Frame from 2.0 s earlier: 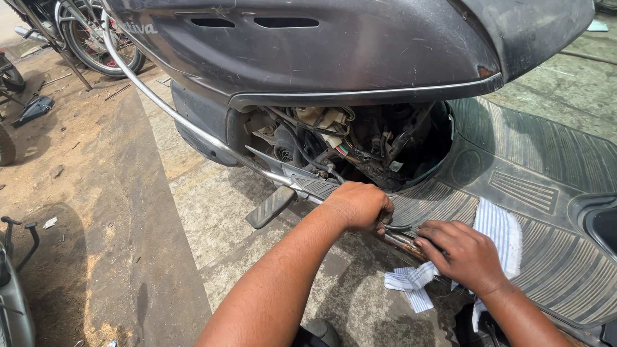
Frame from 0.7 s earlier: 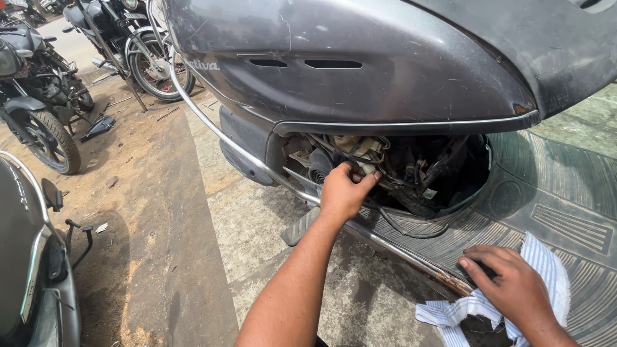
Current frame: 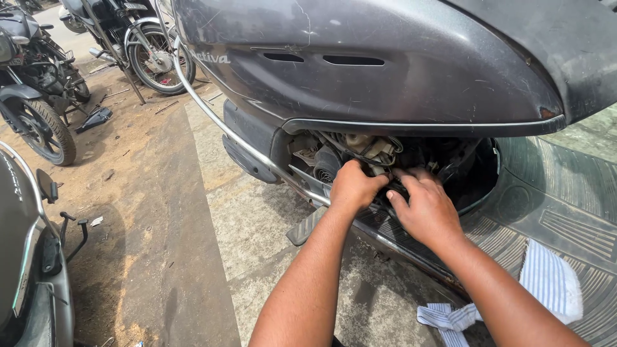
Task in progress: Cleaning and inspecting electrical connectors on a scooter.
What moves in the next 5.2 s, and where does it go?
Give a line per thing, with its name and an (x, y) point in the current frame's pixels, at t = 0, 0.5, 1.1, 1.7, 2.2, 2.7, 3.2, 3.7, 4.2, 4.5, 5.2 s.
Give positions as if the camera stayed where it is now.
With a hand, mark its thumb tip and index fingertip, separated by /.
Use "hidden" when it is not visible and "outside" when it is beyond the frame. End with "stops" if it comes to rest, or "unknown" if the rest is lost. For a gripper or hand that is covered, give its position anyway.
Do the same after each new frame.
left hand: (388, 180)/(368, 171) (394, 179)/(368, 172) (378, 150)/(372, 150) (432, 197)/(444, 166) (396, 175)/(378, 154) (389, 167)/(378, 155) (405, 148)/(375, 159) (370, 168)/(351, 171) (371, 152)/(360, 166) (369, 154)/(359, 172) (382, 165)/(368, 187)
right hand: (392, 192)/(399, 171) (401, 182)/(405, 184) (399, 183)/(401, 188) (411, 203)/(413, 198) (401, 187)/(400, 188) (400, 187)/(398, 192) stops

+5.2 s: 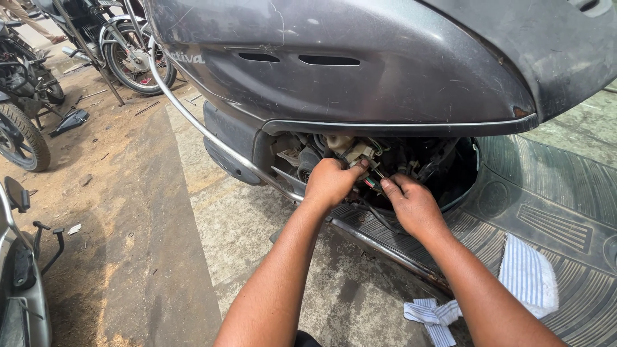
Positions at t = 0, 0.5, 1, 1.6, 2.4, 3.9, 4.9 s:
left hand: (367, 162)/(354, 184) (377, 181)/(356, 180) (373, 178)/(365, 176) (368, 179)/(361, 174) stops
right hand: (384, 182)/(385, 190) (383, 183)/(386, 188) (377, 191)/(387, 188) (374, 204)/(388, 184) (379, 213)/(392, 179) (379, 214)/(393, 180) (362, 188)/(371, 150)

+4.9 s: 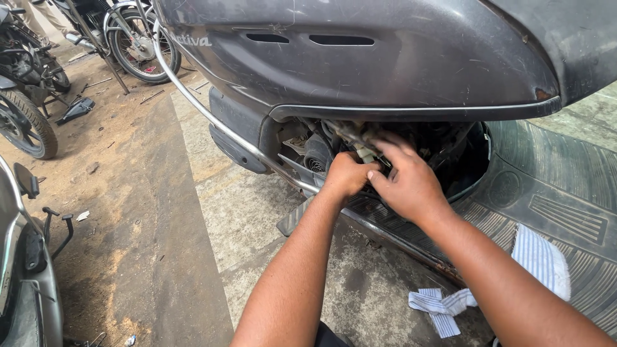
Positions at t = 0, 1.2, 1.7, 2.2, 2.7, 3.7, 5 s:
wiring harness with white connectors: (364, 147) (367, 156) (387, 159) (378, 151) (378, 144) (383, 145) (377, 145)
small steel combination wrench: hidden hidden hidden hidden hidden (458, 159) (481, 197)
left hand: (377, 168)/(372, 165) (371, 147)/(361, 153) (388, 148)/(374, 154) (390, 154)/(381, 157) (389, 149)/(374, 155) (430, 202)/(388, 197) (445, 171)/(437, 141)
right hand: (371, 178)/(381, 139) (446, 346)/(447, 336) outside unknown

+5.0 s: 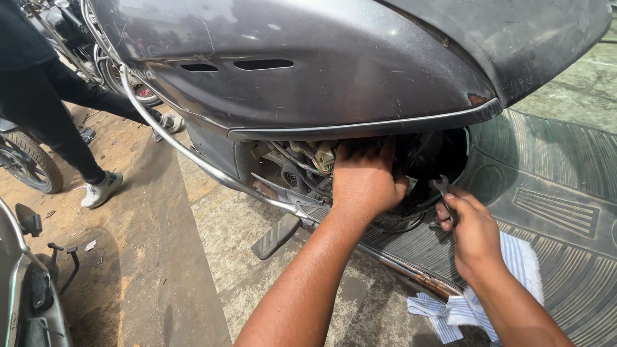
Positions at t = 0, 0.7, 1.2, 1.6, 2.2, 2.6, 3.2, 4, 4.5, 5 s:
small steel combination wrench: (446, 199) (414, 183) (401, 176) (398, 178) (402, 184) (397, 188) (396, 184) (399, 181) (416, 167) (425, 156)
left hand: (398, 177)/(388, 146) (374, 163)/(389, 151) (386, 163)/(389, 151) (386, 161)/(390, 154) (385, 151)/(393, 148) (386, 153)/(390, 147) (384, 157)/(386, 150) stops
right hand: (448, 196)/(434, 193) (402, 179)/(412, 174) (391, 175)/(405, 168) (388, 179)/(407, 167) (388, 198)/(406, 172) (383, 203)/(402, 178) (387, 196)/(403, 176) (390, 196)/(404, 177) (406, 171)/(415, 158) (416, 160)/(415, 153)

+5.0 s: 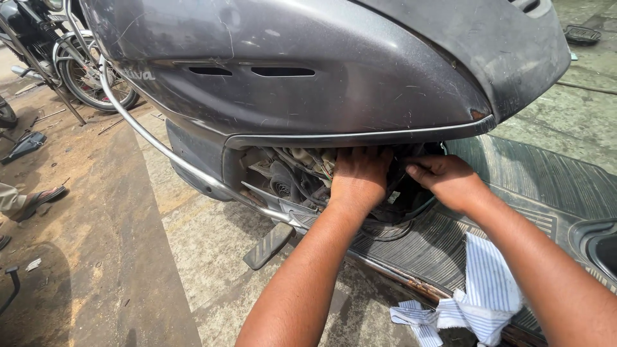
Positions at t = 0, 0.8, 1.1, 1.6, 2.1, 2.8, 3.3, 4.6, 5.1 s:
small steel combination wrench: (416, 168) (410, 160) (408, 157) (410, 162) (409, 162) (405, 171) (410, 159) (413, 158) (402, 180)
left hand: (383, 168)/(384, 150) (380, 166)/(381, 155) (379, 167)/(381, 154) (378, 166)/(379, 151) (375, 163)/(375, 158) (379, 157)/(373, 156) (379, 158)/(376, 154) (378, 159)/(372, 156) (375, 146)/(367, 144)
right hand: (409, 171)/(407, 165) (402, 165)/(399, 162) (403, 164)/(399, 159) (402, 165)/(401, 162) (403, 168)/(403, 164) (398, 176)/(403, 169) (406, 163)/(407, 164) (407, 165)/(408, 171) (398, 189)/(403, 176)

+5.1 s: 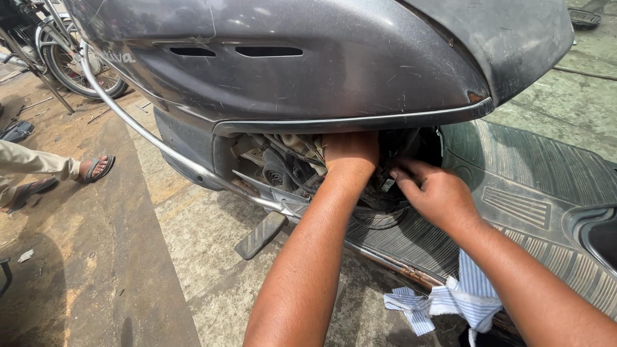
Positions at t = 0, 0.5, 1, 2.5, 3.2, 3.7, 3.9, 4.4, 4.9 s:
small steel combination wrench: (397, 169) (394, 178) (386, 183) (389, 176) (394, 167) (411, 144) (413, 139) (412, 136) (410, 145)
left hand: (370, 134)/(362, 132) (370, 136)/(363, 135) (367, 136)/(363, 131) (373, 153)/(371, 148) (375, 148)/(374, 145) (373, 148)/(372, 144) (374, 148)/(373, 144) (371, 148)/(369, 147) (375, 147)/(374, 144)
right hand: (393, 178)/(398, 165) (381, 183)/(393, 170) (379, 195)/(392, 174) (385, 190)/(395, 201) (389, 174)/(395, 191) (399, 150)/(418, 175) (399, 147)/(422, 171) (403, 137)/(413, 132) (404, 159)/(416, 158)

